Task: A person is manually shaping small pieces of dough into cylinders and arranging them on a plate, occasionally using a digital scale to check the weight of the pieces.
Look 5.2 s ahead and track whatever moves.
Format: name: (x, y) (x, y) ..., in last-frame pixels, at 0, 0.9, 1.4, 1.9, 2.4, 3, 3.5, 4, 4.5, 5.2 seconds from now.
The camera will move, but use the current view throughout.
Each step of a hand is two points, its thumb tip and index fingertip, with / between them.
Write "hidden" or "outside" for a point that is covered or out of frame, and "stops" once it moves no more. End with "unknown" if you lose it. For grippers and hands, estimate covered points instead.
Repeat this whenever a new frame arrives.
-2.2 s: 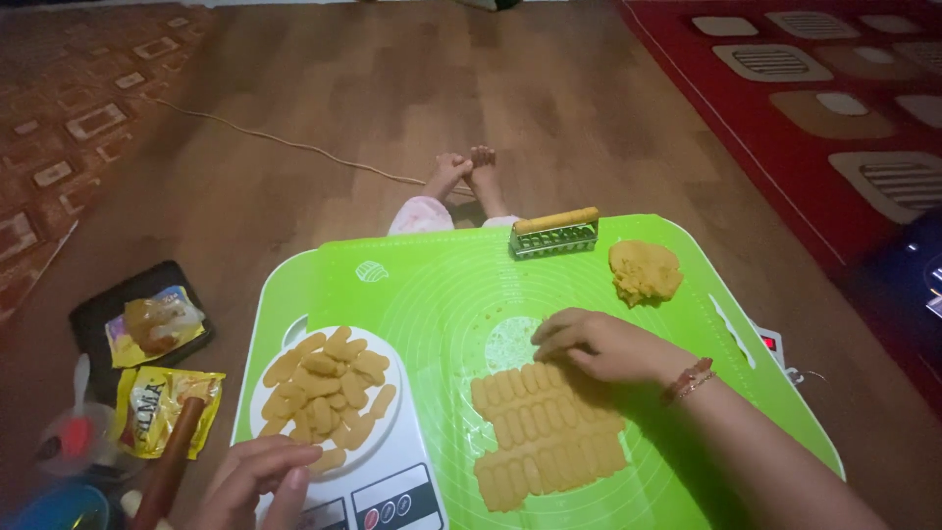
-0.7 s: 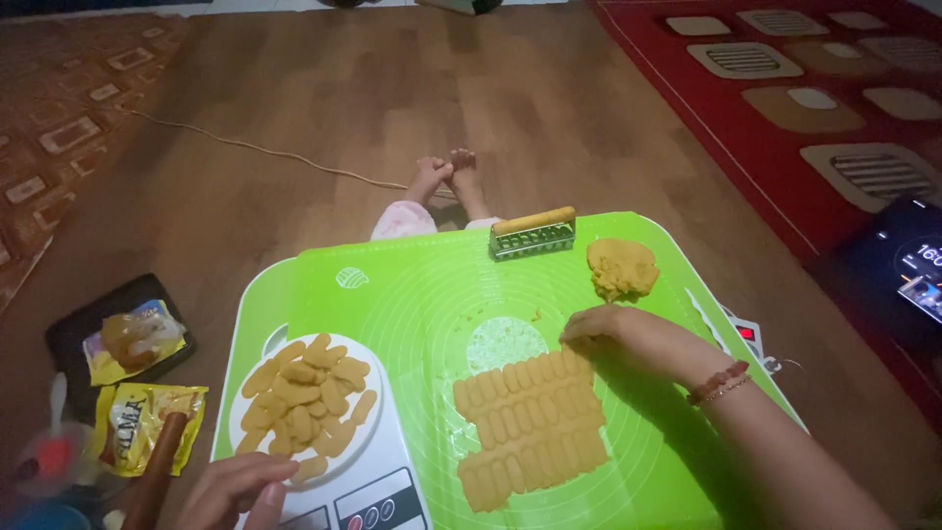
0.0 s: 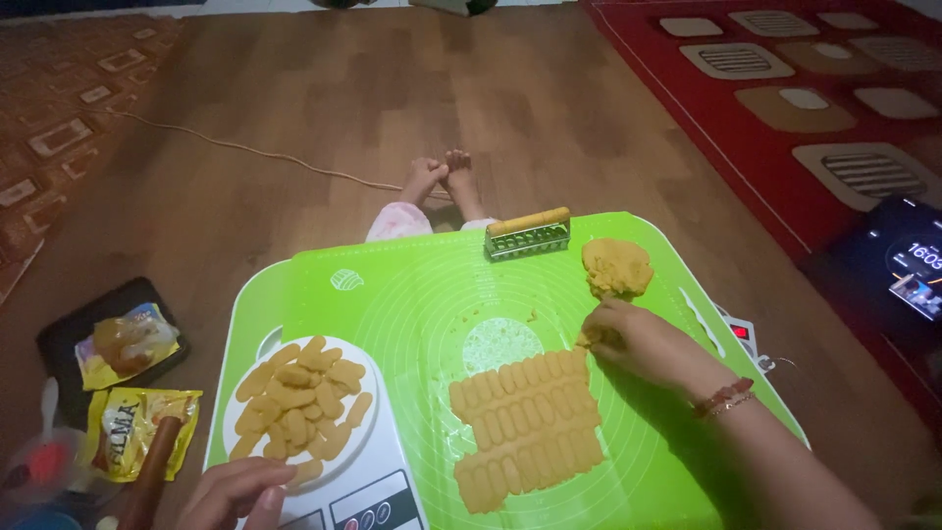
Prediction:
pinch of dough scraps: (586, 339) (448, 326) (487, 276) (483, 279) (592, 292) hidden hidden hidden hidden hidden
tiny dough trimming: hidden hidden hidden hidden (571, 367) (573, 366) (637, 287) hidden hidden hidden
left hand: (274, 494)/(287, 483) (268, 504)/(277, 488) (234, 515)/(242, 502) (222, 523)/(228, 506) (206, 524)/(210, 507) (210, 515)/(219, 502) (218, 515)/(227, 500) (261, 511)/(270, 500) (270, 511)/(279, 494) (321, 503)/(335, 476)
right hand: (596, 352)/(591, 345) (450, 337)/(448, 339) (491, 271)/(488, 285) (489, 286)/(478, 283) (592, 305)/(585, 284) (571, 370)/(581, 368) (637, 298)/(643, 289) (595, 313)/(588, 298) (566, 375)/(558, 361) (563, 387)/(555, 362)

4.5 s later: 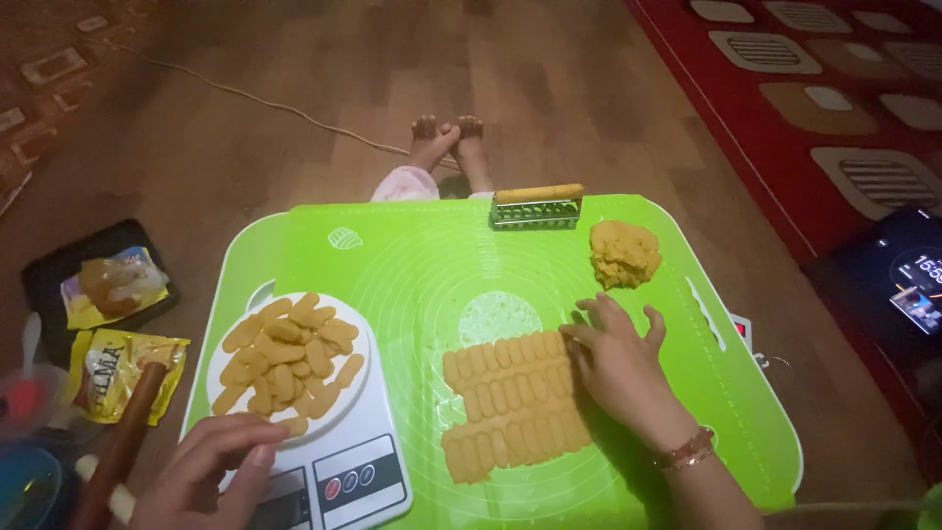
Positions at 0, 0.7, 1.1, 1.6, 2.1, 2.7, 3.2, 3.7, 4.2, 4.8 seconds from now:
small oblong dough piece: (562, 342) (567, 350) (515, 430) (512, 470) (501, 497) (524, 488) (525, 490) (515, 491) (495, 498) (502, 468)
left hand: (269, 458)/(278, 442) (322, 454)/(336, 430) (515, 458)/(512, 420) (509, 488)/(503, 436) (529, 517)/(512, 425) (514, 495)/(496, 423) (512, 501)/(489, 422) (502, 499)/(488, 431) (519, 526)/(501, 444) (482, 484)/(488, 442)
right hand: (571, 350)/(563, 336) (571, 361)/(563, 336) (533, 455)/(522, 412) (510, 506)/(506, 472) (483, 501)/(483, 480) (487, 515)/(482, 483) (499, 513)/(496, 491) (492, 521)/(493, 472) outside/(508, 516) (524, 492)/(520, 473)

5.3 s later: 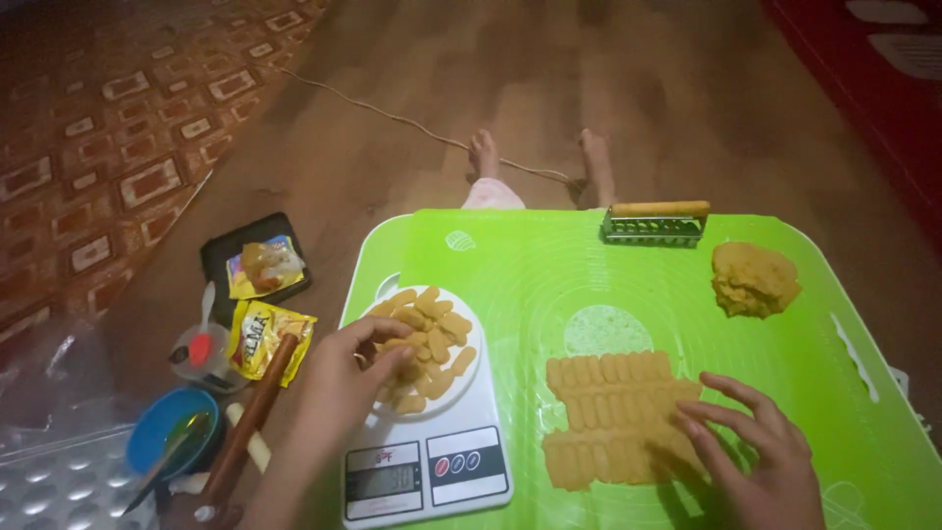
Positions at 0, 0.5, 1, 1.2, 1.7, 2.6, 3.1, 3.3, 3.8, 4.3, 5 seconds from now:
small oblong dough piece: (661, 365) (661, 365) (661, 365) (655, 363) (657, 364) (620, 472) (596, 480) (596, 504) outside stops
left hand: (406, 359)/(408, 342) (392, 327)/(394, 313) (371, 372)/(377, 362) (381, 373)/(387, 361) (427, 380)/(437, 369) (594, 472)/(598, 461) (605, 496)/(602, 437) (613, 514)/(588, 422) outside/(589, 428) outside/(563, 408) outside/(600, 437)
right hand: (685, 438)/(681, 423) (717, 400)/(713, 381) (660, 368)/(653, 354) (655, 363)/(653, 364) (655, 366)/(657, 366) (613, 500)/(626, 442) (580, 502)/(591, 449) (590, 506)/(579, 485) outside/(570, 522) outside/(578, 516) outside/(574, 511)

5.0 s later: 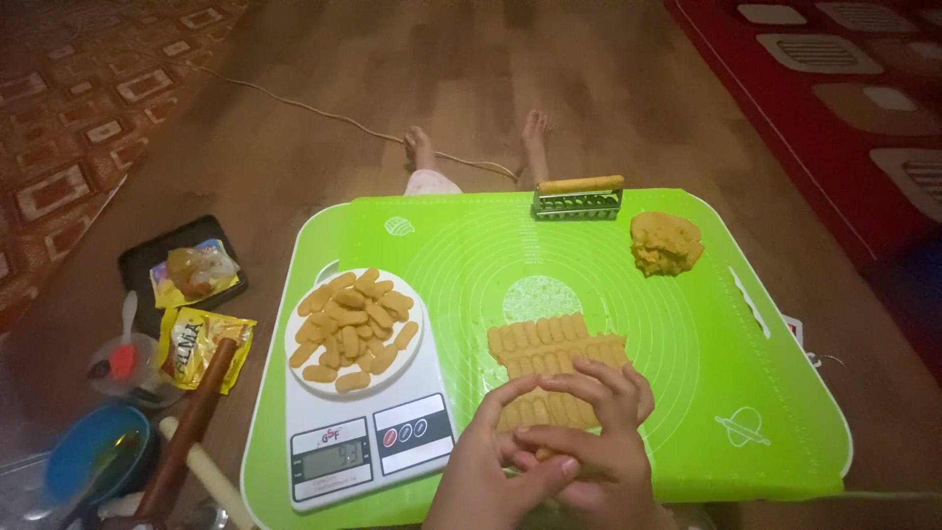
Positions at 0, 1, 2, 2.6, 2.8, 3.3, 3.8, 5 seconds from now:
small oblong dough piece: (578, 327) (578, 327) (581, 327) (580, 334) (581, 342) (544, 410) hidden (379, 366)
left hand: (564, 470)/(539, 383) (555, 469)/(556, 451) (326, 342)/(326, 326) (391, 346)/(400, 325) (476, 368)/(480, 348) (544, 416)/(544, 415) (557, 458)/(555, 458) (411, 352)/(416, 345)
right hand: (523, 462)/(516, 446) (550, 498)/(544, 457) (583, 328)/(581, 325) (588, 336)/(583, 326) (592, 344)/(583, 330) (540, 439)/(541, 388) (538, 454)/(531, 436) (620, 322)/(614, 310)

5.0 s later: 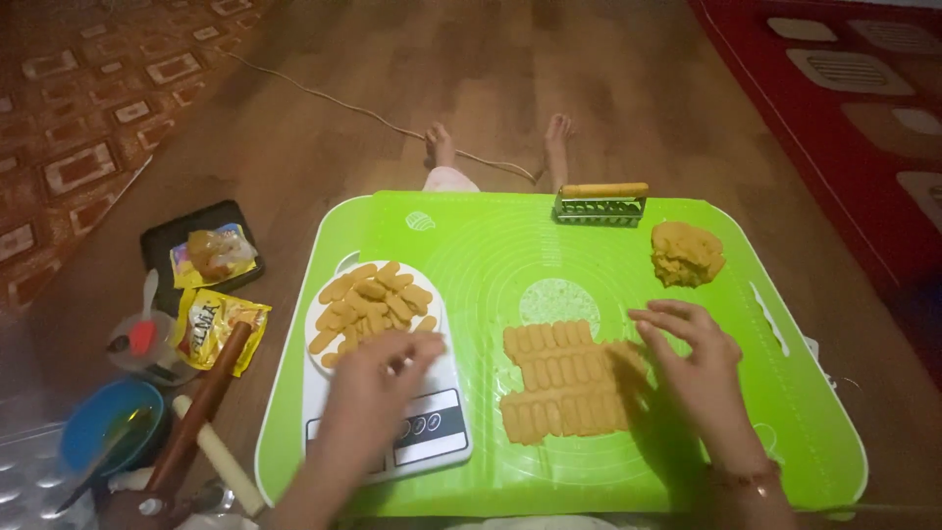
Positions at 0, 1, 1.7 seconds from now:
small oblong dough piece: (584, 333) (579, 333) (570, 417)
left hand: (437, 349)/(440, 342) (294, 303)/(286, 278) (562, 426)/(560, 422)
right hand: (643, 331)/(637, 318) (598, 333)/(587, 321) (569, 435)/(568, 406)

